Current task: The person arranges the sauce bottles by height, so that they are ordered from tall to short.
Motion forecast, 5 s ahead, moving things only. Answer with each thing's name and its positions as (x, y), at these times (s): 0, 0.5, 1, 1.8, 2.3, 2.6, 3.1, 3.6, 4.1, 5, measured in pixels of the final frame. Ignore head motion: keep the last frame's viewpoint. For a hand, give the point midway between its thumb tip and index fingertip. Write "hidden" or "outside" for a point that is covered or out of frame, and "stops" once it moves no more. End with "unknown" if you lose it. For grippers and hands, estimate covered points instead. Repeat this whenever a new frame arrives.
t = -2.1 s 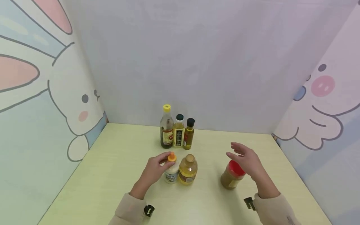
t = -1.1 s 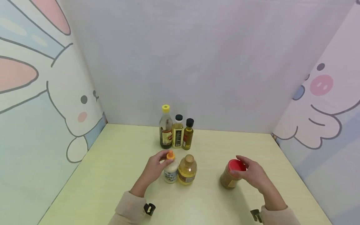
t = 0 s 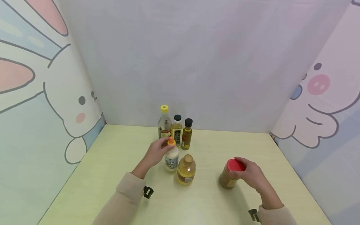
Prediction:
white squeeze bottle with orange cap: (172, 156) (178, 151) (185, 147) (197, 149) (199, 146) (200, 145) (200, 144) stops
left hand: (173, 143) (179, 137) (189, 138) (202, 135) (206, 133) (206, 132) (206, 131) (204, 130) (203, 130) (201, 133)

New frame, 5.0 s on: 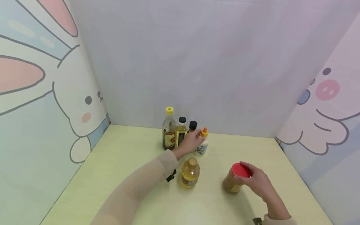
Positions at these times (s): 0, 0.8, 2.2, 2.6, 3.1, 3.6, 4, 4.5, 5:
round yellow oil bottle with gold cap: (190, 174) (190, 174) (190, 174) (190, 174) (190, 174) (190, 173) (191, 173) (195, 170) (200, 167)
left hand: (205, 135) (197, 140) (190, 156) (193, 161) (194, 163) (194, 163) (195, 163) (200, 158) (205, 155)

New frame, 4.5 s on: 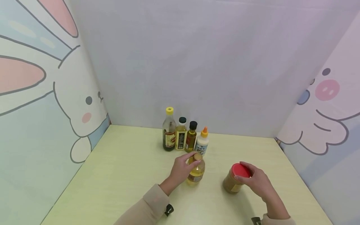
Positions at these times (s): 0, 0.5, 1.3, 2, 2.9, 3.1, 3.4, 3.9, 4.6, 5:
round yellow oil bottle with gold cap: (196, 170) (200, 167) (209, 162) (217, 157) (218, 152) (217, 151) (217, 149) stops
brown sauce jar with red lid: (236, 178) (236, 178) (236, 178) (236, 178) (236, 178) (236, 178) (236, 178) (236, 178) (235, 177) (234, 170)
left hand: (200, 158) (205, 155) (217, 150) (223, 146) (224, 140) stops
right hand: (240, 172) (240, 173) (240, 173) (240, 172) (239, 173) (239, 172) (239, 173) (239, 173) (240, 171) (240, 163)

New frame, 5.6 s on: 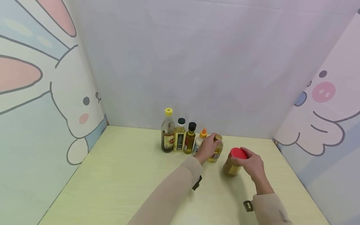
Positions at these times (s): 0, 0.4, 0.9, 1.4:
brown sauce jar with red lid: (234, 162) (233, 156) (231, 151) (229, 152)
right hand: (239, 154) (238, 147) (236, 143) (234, 144)

